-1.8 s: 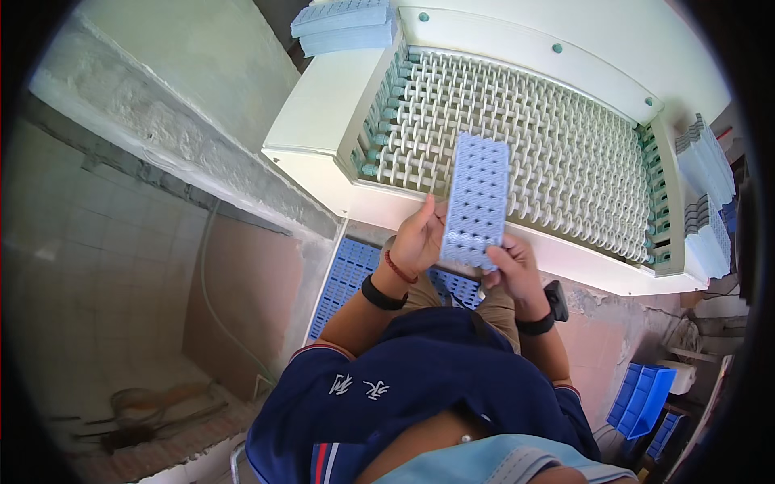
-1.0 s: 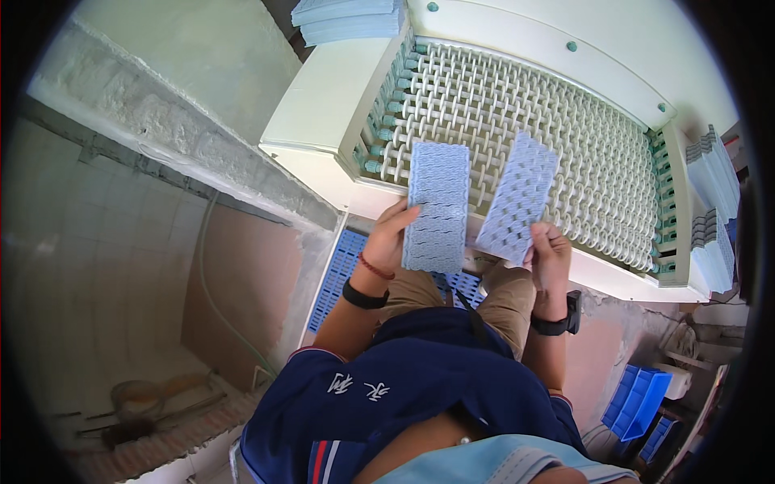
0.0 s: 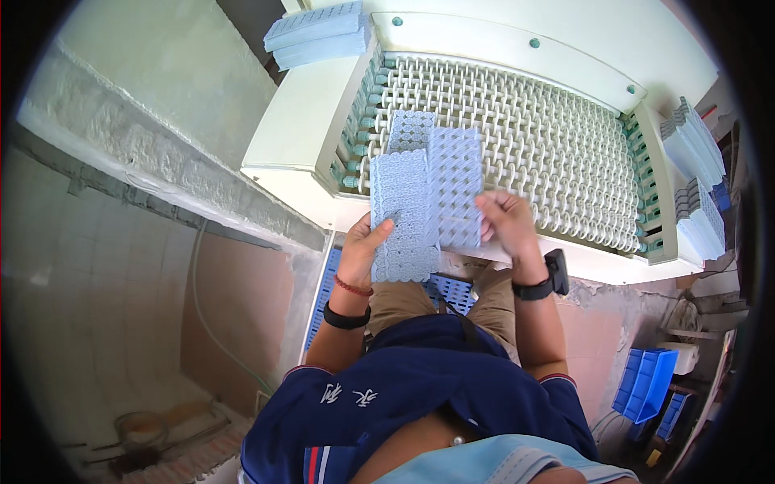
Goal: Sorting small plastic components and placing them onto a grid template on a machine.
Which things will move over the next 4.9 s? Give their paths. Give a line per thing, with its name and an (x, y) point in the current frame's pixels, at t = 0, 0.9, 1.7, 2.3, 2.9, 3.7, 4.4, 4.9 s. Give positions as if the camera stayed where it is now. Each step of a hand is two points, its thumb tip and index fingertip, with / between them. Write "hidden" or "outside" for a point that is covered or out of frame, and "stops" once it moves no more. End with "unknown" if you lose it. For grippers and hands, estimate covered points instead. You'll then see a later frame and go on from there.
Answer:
stack of blue perforated sheets: (402, 218) (424, 220) (425, 221) (446, 191) (442, 192) (458, 197) stops
blue perforated sheet: (457, 188) (491, 110) stops
blue perforated sheet: hidden (534, 166) (538, 132) stops
blue perforated sheet: hidden hidden hidden (572, 165) (564, 100) stops
blue perforated sheet: hidden hidden hidden hidden (606, 172) (603, 120) stops
left hand: (388, 223)/(396, 210) (400, 216)/(419, 207) (408, 220)/(423, 208) (441, 193)/(446, 184) (415, 190)/(433, 183) (440, 196)/(450, 189) (443, 195)/(449, 190) (427, 207)/(436, 190)
right hand: (479, 198)/(475, 207) (547, 187)/(544, 193) (477, 204)/(484, 188) (585, 182)/(584, 191) (594, 203)/(595, 205) (474, 238)/(473, 236) (474, 238)/(476, 234) (483, 233)/(482, 229)

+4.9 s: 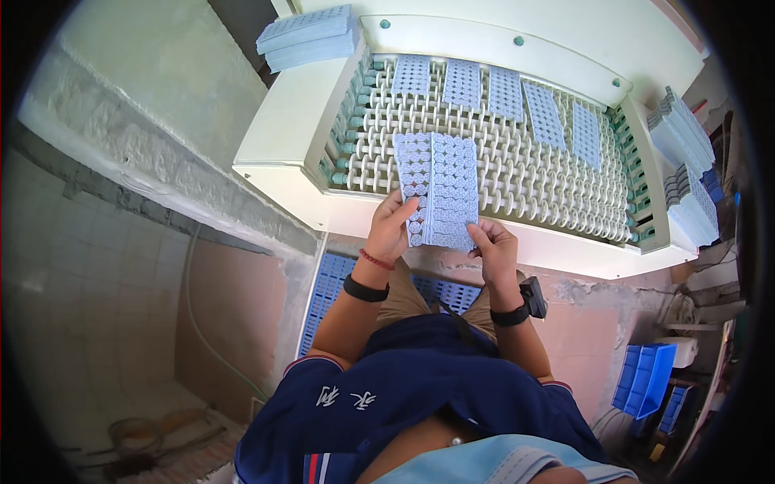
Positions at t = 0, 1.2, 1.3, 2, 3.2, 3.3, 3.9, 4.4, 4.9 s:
stack of blue perforated sheets: (451, 191) (458, 192) (460, 190) (515, 180) hidden hidden hidden hidden hidden
blue perforated sheet: (413, 181) (402, 188) (402, 186) (401, 161) (437, 117) stops
stack of blue perforated sheets: hidden hidden hidden hidden hidden hidden (704, 208) (704, 215) (514, 183)
left hand: (414, 200)/(422, 184) (411, 214)/(401, 202) (408, 212)/(398, 200) (413, 206)/(391, 184) (439, 203)/(427, 169) (431, 192)/(415, 159) (411, 162)/(388, 137) (413, 161)/(390, 138) (416, 205)/(430, 189)
right hand: (471, 226)/(470, 222) (479, 233)/(477, 232) (482, 231)/(479, 231) (530, 223)/(527, 226) (652, 232)/(656, 237) (665, 224)/(672, 231) (694, 208)/(701, 225) (701, 219)/(697, 222) (530, 232)/(523, 222)

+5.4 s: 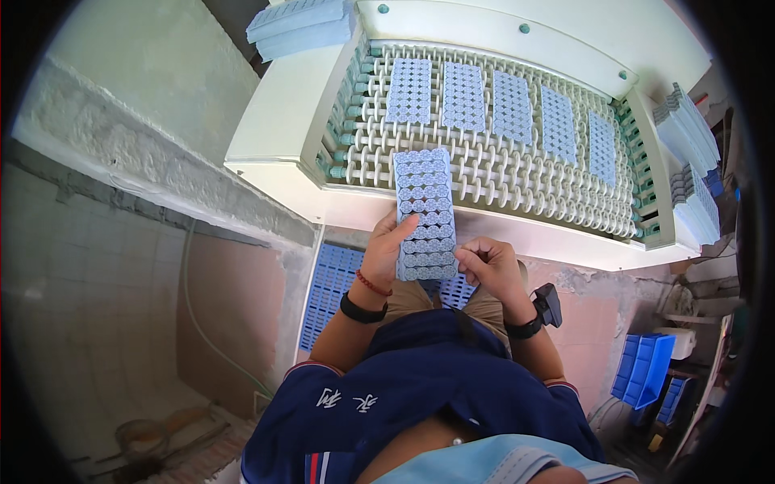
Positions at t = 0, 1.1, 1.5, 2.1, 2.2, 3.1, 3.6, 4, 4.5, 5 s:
stack of blue perforated sheets: (425, 214) (368, 217) (387, 214) (385, 216) (387, 216) (421, 209) (417, 215) (416, 215) (432, 218) (444, 204)
blue perforated sheet: hidden (419, 171) (411, 139) stops
blue perforated sheet: hidden hidden hidden (517, 165) (524, 166) (520, 80) stops
blue perforated sheet: hidden hidden hidden hidden hidden hidden (583, 157) (568, 116) stops
blue perforated sheet: hidden hidden hidden hidden hidden hidden hidden (608, 167) (601, 117) (601, 117)
left hand: (409, 216)/(427, 205) (344, 224)/(360, 205) (367, 220)/(377, 206) (366, 219)/(380, 205) (369, 218)/(383, 205) (406, 205)/(424, 202) (399, 207)/(419, 203) (387, 207)/(414, 198) (410, 210)/(429, 206) (417, 238)/(437, 240)
right hand: (460, 252)/(459, 253) (446, 200)/(444, 206) (429, 223)/(430, 227) (539, 179)/(536, 186) (547, 182)/(545, 187) (453, 240)/(461, 233) (584, 170)/(584, 174) (621, 183)/(625, 187) (468, 251)/(468, 254) (466, 237)/(461, 243)

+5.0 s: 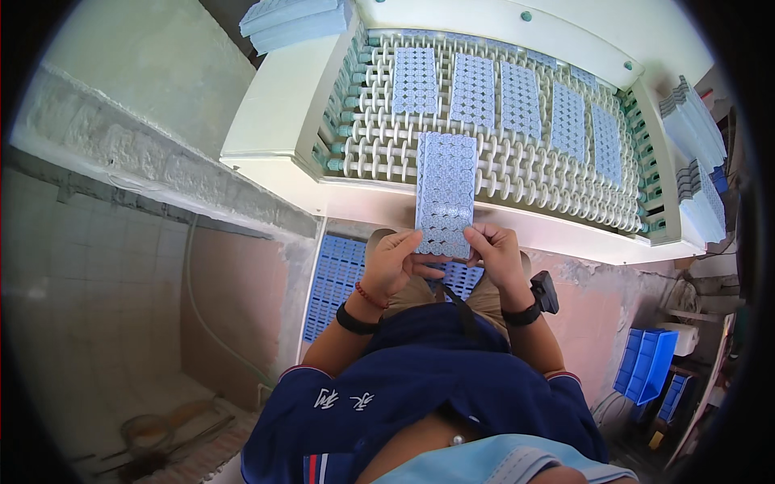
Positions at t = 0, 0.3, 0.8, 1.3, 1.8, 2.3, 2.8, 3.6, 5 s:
stack of blue perforated sheets: (444, 196) (446, 194) (445, 191) (445, 187) (472, 167) hidden hidden hidden hidden
blue perforated sheet: hidden hidden hidden hidden (403, 161) (405, 151) (414, 69) stops
blue perforated sheet: hidden hidden hidden hidden hidden (527, 169) (514, 79) stops
stack of blue perforated sheets: hidden hidden hidden hidden hidden hidden hidden (712, 210) (435, 209)
left hand: (417, 231)/(437, 233) (419, 229)/(433, 230) (413, 224)/(423, 227) (415, 219)/(418, 221) (370, 189)/(376, 192) (372, 180)/(374, 189) (434, 206)/(430, 190) (486, 214)/(485, 165) (409, 213)/(426, 196)
right hand: (467, 230)/(462, 236) (471, 236)/(466, 240) (472, 235)/(468, 237) (469, 236)/(470, 238) (492, 211)/(489, 215) (552, 211)/(547, 220) (702, 197)/(709, 220) (708, 219)/(705, 219) (561, 192)/(556, 200)

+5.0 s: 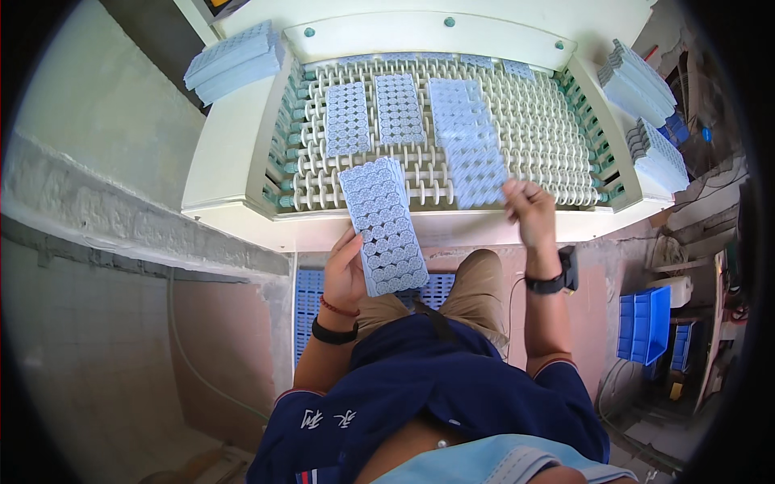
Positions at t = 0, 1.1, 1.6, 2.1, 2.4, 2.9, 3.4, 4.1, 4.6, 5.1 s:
stack of blue perforated sheets: (384, 226) (383, 238) (370, 237) (386, 230) (387, 230) (387, 227) (394, 221) (441, 171) (489, 163) (560, 156)
blue perforated sheet: (472, 157) (477, 95) stops
blue perforated sheet: hidden (406, 200) (545, 114) (516, 94) stops
blue perforated sheet: hidden hidden hidden hidden hidden hidden (342, 223) (331, 169) (343, 153) (343, 153)
blue perforated sheet: hidden hidden hidden hidden hidden hidden hidden (405, 171) (416, 158) (414, 132)
left hand: (359, 236)/(374, 216) (372, 238)/(373, 220) (356, 250)/(357, 232) (372, 245)/(377, 225) (363, 246)/(377, 232) (370, 241)/(378, 231) (374, 236)/(378, 224) (375, 205)/(351, 177) (434, 226)/(429, 192) (423, 214)/(415, 180)
right hand: (505, 184)/(502, 192) (458, 208)/(454, 207) (560, 133)/(565, 130) (424, 259)/(424, 258) (425, 257)/(426, 258) (423, 257)/(424, 255) (424, 253)/(425, 251) (466, 196)/(468, 202) (512, 186)/(515, 193) (575, 180)/(575, 184)

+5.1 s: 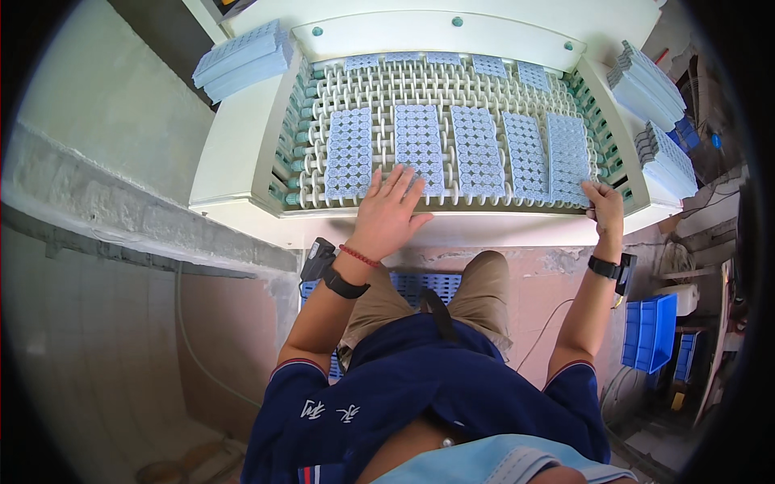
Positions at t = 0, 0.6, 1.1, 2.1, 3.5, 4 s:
blue perforated sheet: hidden (550, 177) (474, 189) (466, 178) (406, 163) (410, 159)
left hand: (428, 214)/(421, 180) (424, 200)/(408, 161) (414, 189)/(394, 162) (410, 187)/(396, 168) (377, 188)/(375, 187) (383, 184)/(381, 182)
right hand: (583, 183)/(583, 188) (569, 211)/(563, 210) (502, 222)/(498, 219) (491, 214)/(487, 210) (669, 169)/(674, 183) (678, 178)/(673, 180)

